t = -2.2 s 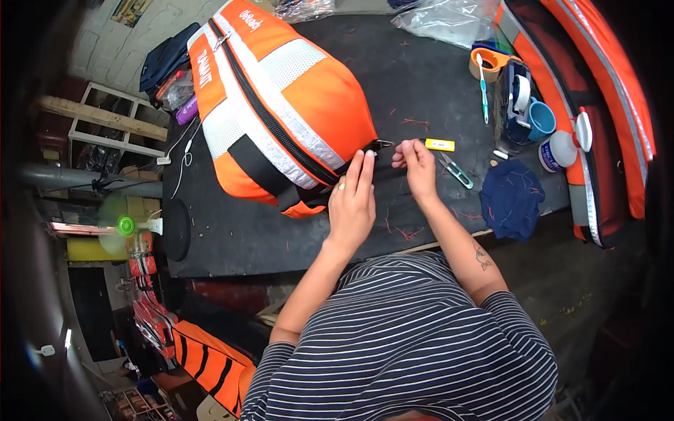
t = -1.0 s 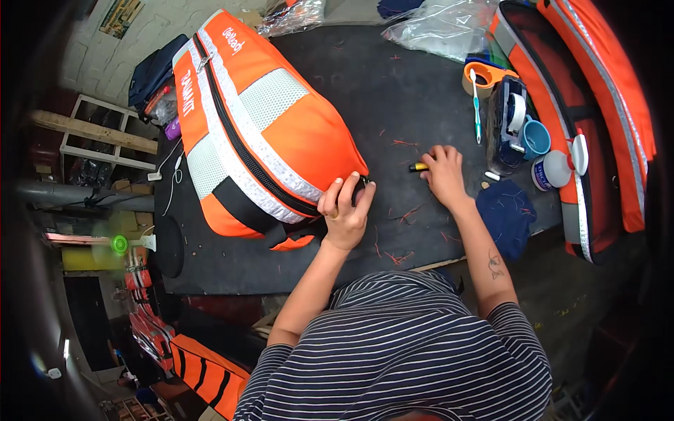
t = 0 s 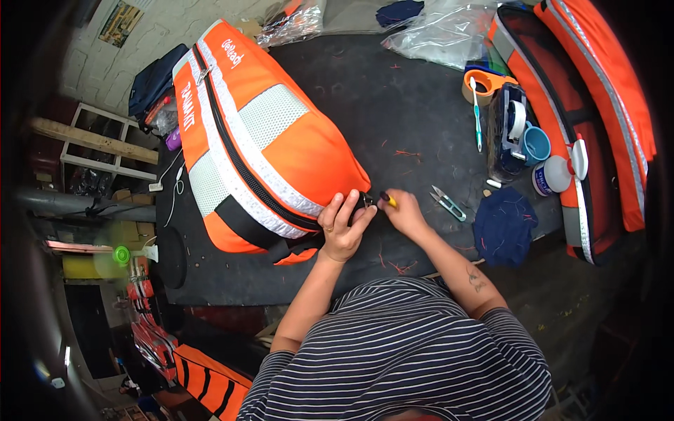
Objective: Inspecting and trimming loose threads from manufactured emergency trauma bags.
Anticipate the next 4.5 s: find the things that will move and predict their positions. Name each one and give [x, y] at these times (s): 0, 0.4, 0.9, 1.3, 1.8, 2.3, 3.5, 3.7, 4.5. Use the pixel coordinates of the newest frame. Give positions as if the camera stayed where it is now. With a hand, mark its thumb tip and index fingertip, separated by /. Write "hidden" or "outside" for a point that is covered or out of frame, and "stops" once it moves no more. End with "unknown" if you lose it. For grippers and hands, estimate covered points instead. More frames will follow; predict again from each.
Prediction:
orange trauma kit bag: [263, 145] [270, 143] [252, 133] [252, 130] [250, 133] [252, 133] [264, 151] stops
yellow lighter: [389, 200] [409, 186] stops
green thread snips: [449, 204] [449, 204] [439, 192] [393, 183] [383, 186] hidden [420, 169] stops
white and teal toothbrush: [477, 114] [477, 114] [477, 114] [477, 114] [477, 114] [477, 114] [453, 114] [379, 176] [361, 175]
left hand: [364, 210]/[373, 207] [360, 218]/[375, 205] [373, 176]/[371, 174] [367, 183]/[370, 174] [372, 185]/[374, 177] [375, 193]/[374, 183] [369, 186]/[385, 179] [381, 191]/[388, 193] [387, 199]/[389, 201]
right hand: [377, 200]/[385, 198] [406, 197]/[414, 180] [447, 198]/[442, 190] [391, 188]/[383, 185] [386, 185]/[380, 184] [386, 190]/[380, 192] [460, 113]/[455, 115] [409, 160]/[407, 157] [398, 148]/[397, 140]

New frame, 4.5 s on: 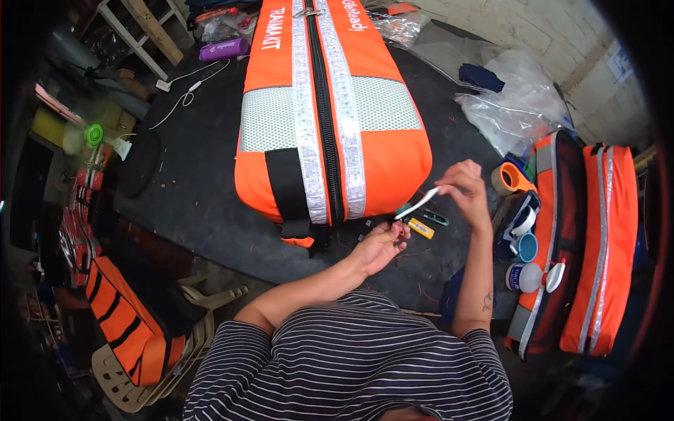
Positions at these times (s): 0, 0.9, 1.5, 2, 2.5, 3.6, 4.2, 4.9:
orange trauma kit bag: [329, 121] [329, 121] [333, 126] [331, 44] [325, 35] [357, 44] [330, 55] [330, 103]
green thread snips: [433, 217] [433, 217] [433, 217] hidden hidden [485, 176] [416, 144] [373, 217]
white and teal toothbrush: [419, 203] [399, 212] [443, 235] [463, 251] stops
left hand: [396, 226]/[396, 229] [348, 266]/[351, 263] [321, 260]/[309, 234] [273, 100]/[271, 99] [271, 60]/[267, 59] [382, 140]/[364, 129] [328, 172]/[308, 149] [314, 247]/[318, 240]
right hand: [434, 191]/[436, 185] [433, 209]/[438, 211] [439, 253]/[446, 247] [425, 213]/[430, 203] [352, 201]/[393, 169] [466, 149]/[450, 137] [395, 156]/[381, 143] [370, 220]/[358, 212]

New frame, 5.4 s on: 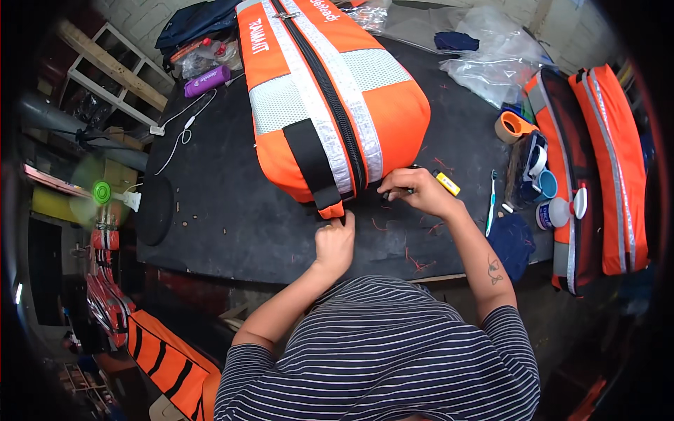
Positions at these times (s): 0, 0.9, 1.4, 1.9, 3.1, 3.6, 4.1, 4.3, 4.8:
green thread snips: [401, 191] [398, 188] [399, 188] [404, 186] [410, 186] [409, 184] [407, 186] [401, 191] [420, 191]
left hand: [347, 235]/[343, 213] [372, 208]/[364, 201] [376, 207]/[369, 200] [383, 207]/[378, 184] [382, 217]/[378, 187] [374, 211]/[376, 205] [369, 213]/[376, 205] [369, 214]/[372, 207] [354, 226]/[354, 212]
right hand: [394, 197]/[383, 189] [390, 196]/[388, 182] [391, 195]/[391, 181] [396, 192]/[393, 181] [396, 194]/[396, 182] [393, 194]/[396, 185] [394, 194]/[396, 183] [397, 197]/[386, 186] [405, 203]/[420, 186]

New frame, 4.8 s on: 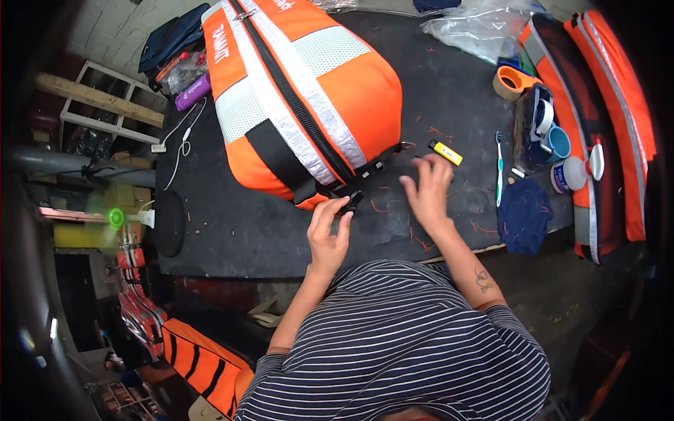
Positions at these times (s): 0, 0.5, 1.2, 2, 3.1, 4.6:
yellow lighter: [445, 153] [445, 153] [445, 153] hidden [384, 204] [378, 199]
green thread snips: [416, 167] [435, 164] stops
left hand: [349, 214]/[346, 199] [352, 208]/[349, 192] [354, 203]/[351, 189] [346, 218]/[342, 208] [354, 202]/[368, 192] [361, 209]/[356, 191]
right hand: [405, 180]/[417, 160] [377, 171]/[376, 172] [376, 173]/[373, 171] [433, 144]/[432, 144] [383, 206]/[383, 207] [366, 200]/[366, 206]

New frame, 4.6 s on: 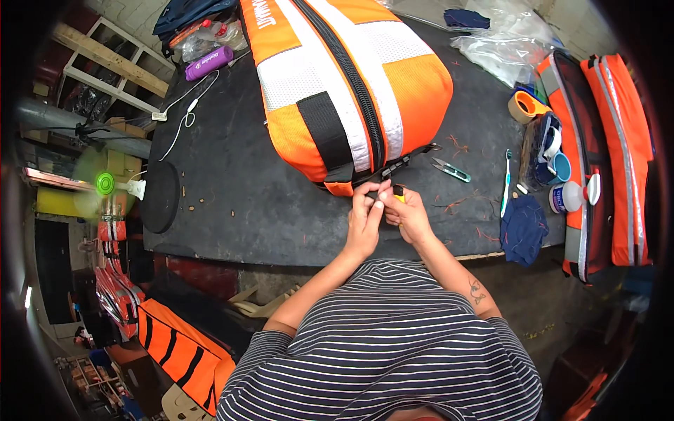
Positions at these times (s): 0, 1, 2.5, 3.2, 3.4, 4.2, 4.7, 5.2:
yellow lighter: [398, 195] [412, 188] [390, 201] [393, 203] [392, 204] [397, 204] [397, 205] [404, 195]
left hand: [380, 202]/[377, 184] [368, 185]/[383, 188] [365, 180]/[376, 181] [362, 181]/[375, 182] [363, 180]/[375, 182] [361, 184]/[382, 185] [362, 184]/[378, 186] [383, 209]/[381, 186]
right hand: [384, 194]/[384, 200] [399, 193]/[404, 186] [382, 203]/[389, 192] [383, 204]/[392, 196] [383, 205]/[392, 198] [388, 206]/[401, 197] [388, 205]/[401, 197] [387, 190]/[391, 200]

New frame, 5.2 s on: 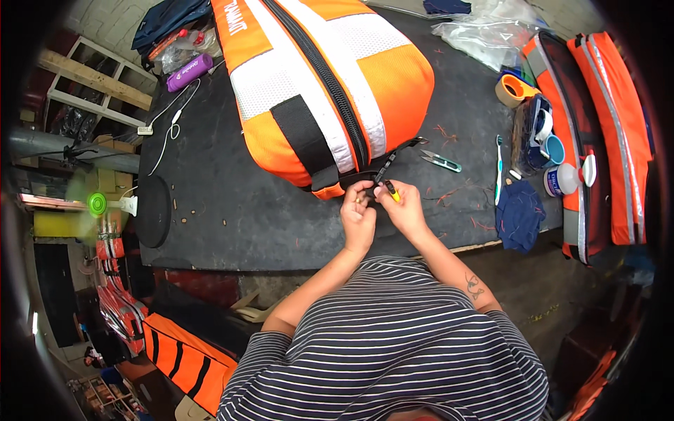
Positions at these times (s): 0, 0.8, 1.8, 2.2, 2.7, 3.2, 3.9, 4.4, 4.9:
orange trauma kit bag: [324, 84] [326, 84] [317, 88] [316, 85] [319, 84] [328, 75] [317, 47] [297, 13] [292, 7]
yellow lighter: [393, 192] [383, 211] [352, 203] [353, 200] [373, 188] [363, 194] [360, 145] [346, 110] [348, 116]
left hand: [373, 206]/[370, 184] [356, 199]/[358, 200] [305, 183]/[331, 166] [305, 185]/[332, 167] [353, 228]/[351, 204] [312, 173]/[348, 172] [259, 116]/[326, 105] [230, 77]/[305, 58] [216, 68]/[295, 44]
right hand: [376, 187]/[381, 197] [372, 209]/[377, 204] [337, 197]/[349, 192] [339, 195]/[349, 192] [372, 193]/[371, 186] [346, 192]/[362, 184] [339, 140]/[355, 131] [323, 103]/[341, 95] [323, 108]/[344, 101]

